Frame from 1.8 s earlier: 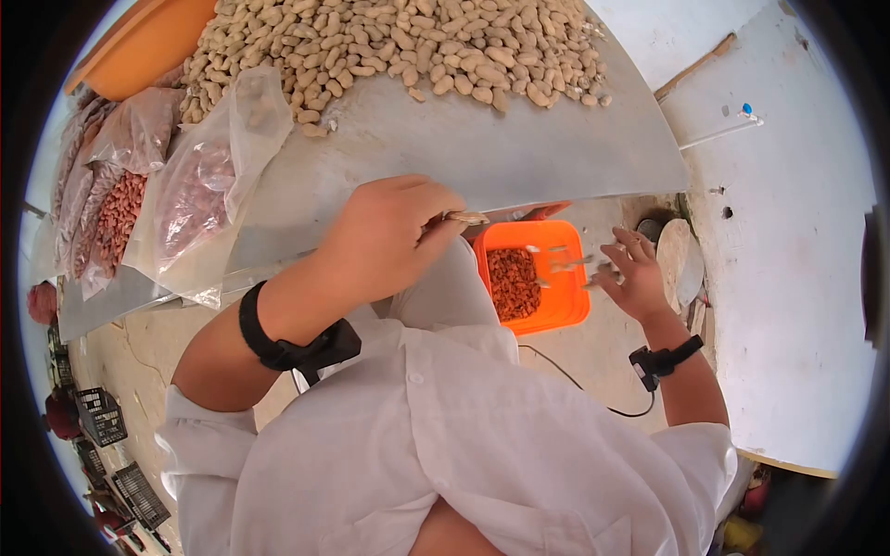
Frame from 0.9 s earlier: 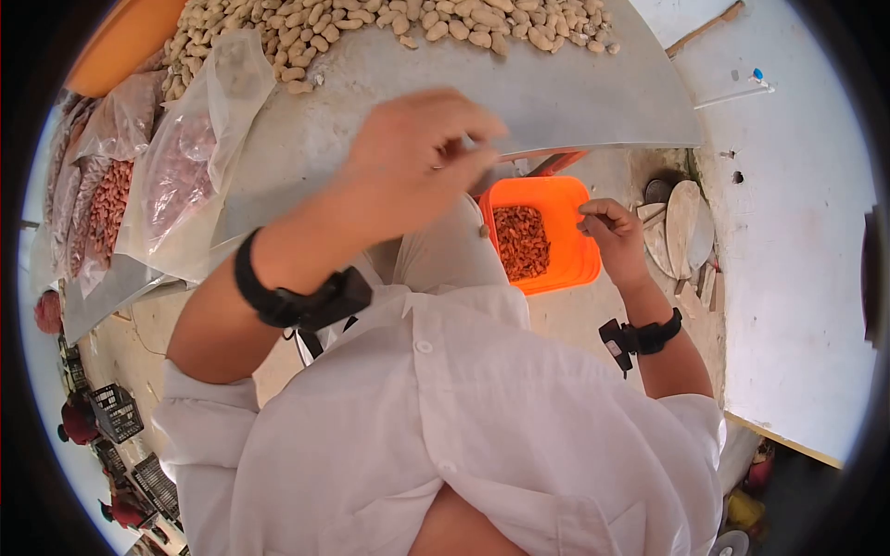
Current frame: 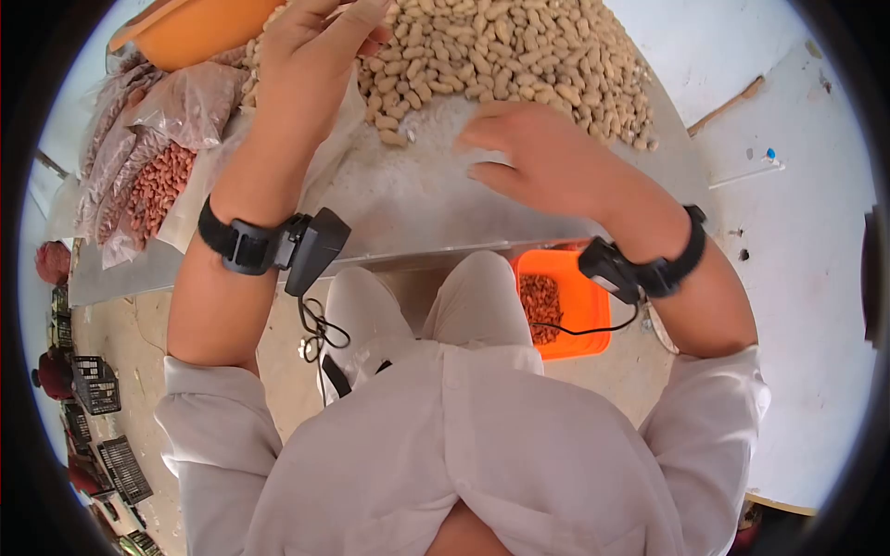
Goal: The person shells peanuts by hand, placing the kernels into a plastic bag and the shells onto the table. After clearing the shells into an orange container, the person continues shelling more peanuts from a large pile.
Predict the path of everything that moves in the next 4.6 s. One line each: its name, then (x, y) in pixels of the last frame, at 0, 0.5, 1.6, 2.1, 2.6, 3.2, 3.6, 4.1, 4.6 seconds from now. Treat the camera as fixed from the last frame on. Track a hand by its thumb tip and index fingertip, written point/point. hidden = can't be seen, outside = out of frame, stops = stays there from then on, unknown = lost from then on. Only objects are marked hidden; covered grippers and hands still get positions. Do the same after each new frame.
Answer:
peanut pod: hidden hidden (443, 13) (414, 49) (408, 58) (407, 64) (412, 58) (407, 50) (413, 58)
left hand: outside (308, 13)/(336, 1) (382, 54)/(392, 40) (404, 60)/(410, 48) (405, 59)/(413, 54) (404, 59)/(413, 64) (407, 56)/(418, 59) (412, 55)/(412, 55) (419, 64)/(414, 63)
right hand: (484, 169)/(474, 149) (399, 133)/(394, 122) (446, 16)/(438, 9) (422, 56)/(433, 48) (420, 67)/(410, 64) (415, 74)/(412, 74) (423, 57)/(410, 71) (422, 51)/(410, 66) (426, 60)/(416, 68)

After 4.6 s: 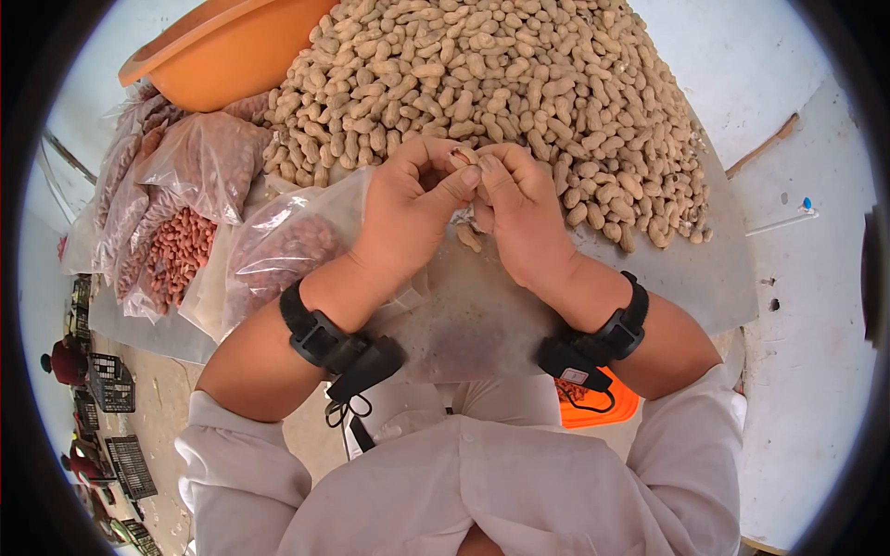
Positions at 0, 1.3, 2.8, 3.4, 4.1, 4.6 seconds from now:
peanut pod: (466, 157) (472, 163) (482, 197) (489, 216) (500, 241) (500, 241)
peanut pod: (469, 238) (469, 238) (469, 238) (466, 230) (473, 165) (475, 176)
left hand: (475, 170)/(468, 165) (456, 154)/(460, 159) (449, 196)/(476, 185) (448, 187)/(471, 169) (464, 177)/(472, 164) (465, 185)/(472, 180)
right hand: (482, 159)/(469, 165) (490, 150)/(480, 154) (496, 184)/(488, 171) (476, 243)/(490, 227) (490, 177)/(484, 163) (482, 191)/(476, 171)

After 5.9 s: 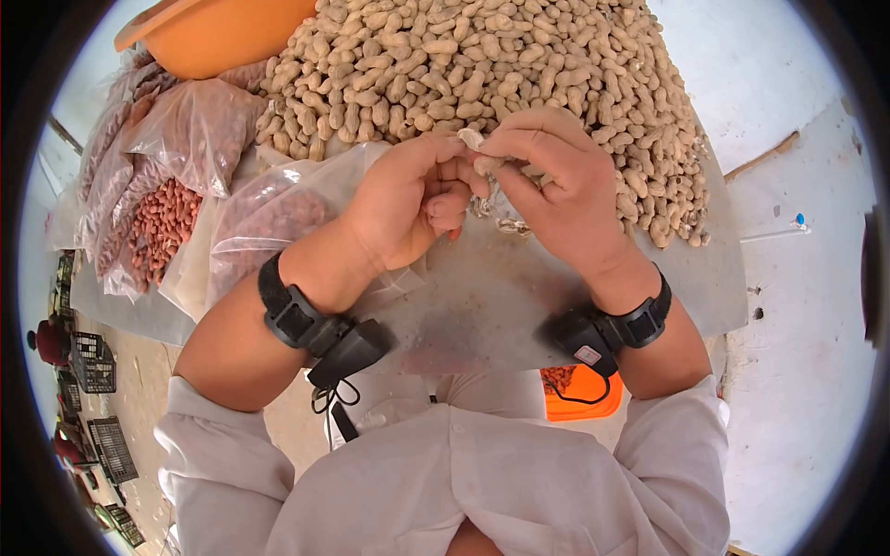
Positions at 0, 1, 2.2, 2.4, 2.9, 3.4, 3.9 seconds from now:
peanut pod: (478, 150) (489, 232) stops
red peanut kernel: (453, 234) (451, 213) hidden hidden hidden hidden hidden
peanut pod: hidden hidden (503, 147) (502, 142) (494, 155) (491, 166) (495, 142)
left hand: (455, 145)/(477, 174) (413, 106)/(443, 128) (485, 155)/(492, 146) (485, 152)/(489, 142) (509, 167)/(516, 151) (503, 168)/(510, 163) (503, 162)/(510, 152)
right hand: (507, 162)/(498, 147) (469, 210)/(464, 200) (511, 152)/(504, 129) (510, 143)/(498, 121) (493, 164)/(492, 164) (492, 171)/(479, 165) (492, 158)/(486, 147)

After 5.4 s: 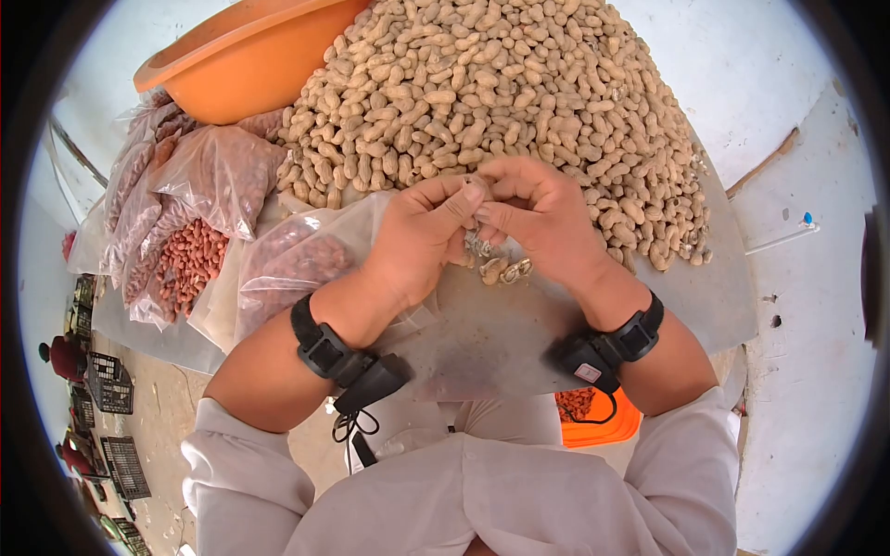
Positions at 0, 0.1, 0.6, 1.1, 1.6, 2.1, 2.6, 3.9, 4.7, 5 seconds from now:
peanut pod: (478, 188) (478, 192) (477, 189) (482, 189) (474, 193) (496, 190) hidden hidden hidden hidden
peanut pod: hidden hidden hidden hidden hidden hidden (480, 207) (489, 193) stops
handful of red peanut kernels: hidden hidden hidden hidden (450, 220) (437, 215) (420, 204) hidden (448, 202) (451, 206)
left hand: (478, 191)/(486, 202) (477, 194)/(483, 210) (475, 186)/(481, 204) (469, 188)/(479, 208) (447, 187)/(463, 203) (441, 180)/(459, 189) (424, 169)/(448, 163) (480, 196)/(495, 193) (493, 209)/(494, 173) (491, 210)/(494, 179)
right hand: (484, 205)/(475, 190) (486, 212)/(473, 185) (485, 206)/(479, 173) (491, 206)/(476, 173) (493, 210)/(481, 170) (507, 207)/(489, 168) (497, 220)/(481, 211) (499, 201)/(500, 184) (491, 195)/(478, 182) (488, 198)/(477, 187)

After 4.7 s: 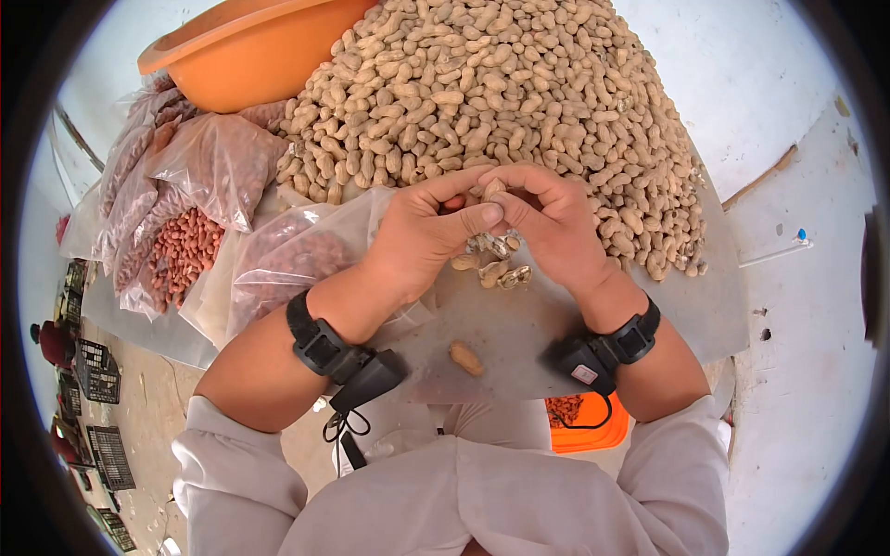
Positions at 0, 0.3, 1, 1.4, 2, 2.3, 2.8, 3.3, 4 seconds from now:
handful of red peanut kernels: (453, 203) (455, 208) (457, 207) (456, 210) (456, 213) (455, 214) (440, 204) (425, 193) hidden
left hand: (499, 212)/(500, 177) (497, 213)/(500, 182) (495, 207)/(498, 196) (480, 192)/(490, 198) (458, 179)/(483, 178) (456, 186)/(465, 203) (465, 185)/(482, 195) (433, 150)/(450, 159) (475, 190)/(481, 173)
right hand: (496, 198)/(484, 185) (494, 201)/(483, 190) (491, 207)/(483, 195) (490, 211)/(484, 184) (500, 200)/(508, 168) (499, 212)/(491, 189) (512, 213)/(498, 182) (487, 241)/(475, 230) (508, 195)/(507, 185)

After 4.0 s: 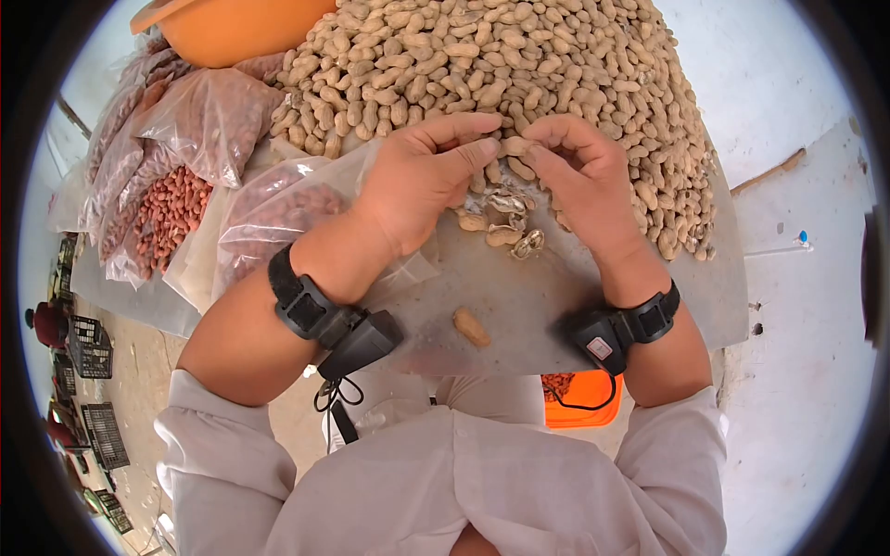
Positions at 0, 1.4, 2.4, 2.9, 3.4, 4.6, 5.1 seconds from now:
peanut pod: (513, 146) (508, 150) (498, 149) (494, 155) (495, 156) hidden hidden
handful of red peanut kernels: hidden hidden (476, 171) (467, 182) (468, 193) hidden (458, 149)
left hand: (492, 144)/(498, 127) (505, 162)/(512, 148) (481, 133)/(498, 155) (478, 146)/(480, 166) (486, 159)/(493, 176) (460, 119)/(472, 117) (506, 148)/(511, 140)
right hand: (527, 153)/(526, 143) (516, 164)/(509, 147) (511, 166)/(506, 142) (510, 165)/(502, 147) (512, 165)/(505, 149) (514, 159)/(512, 147) (523, 151)/(515, 137)

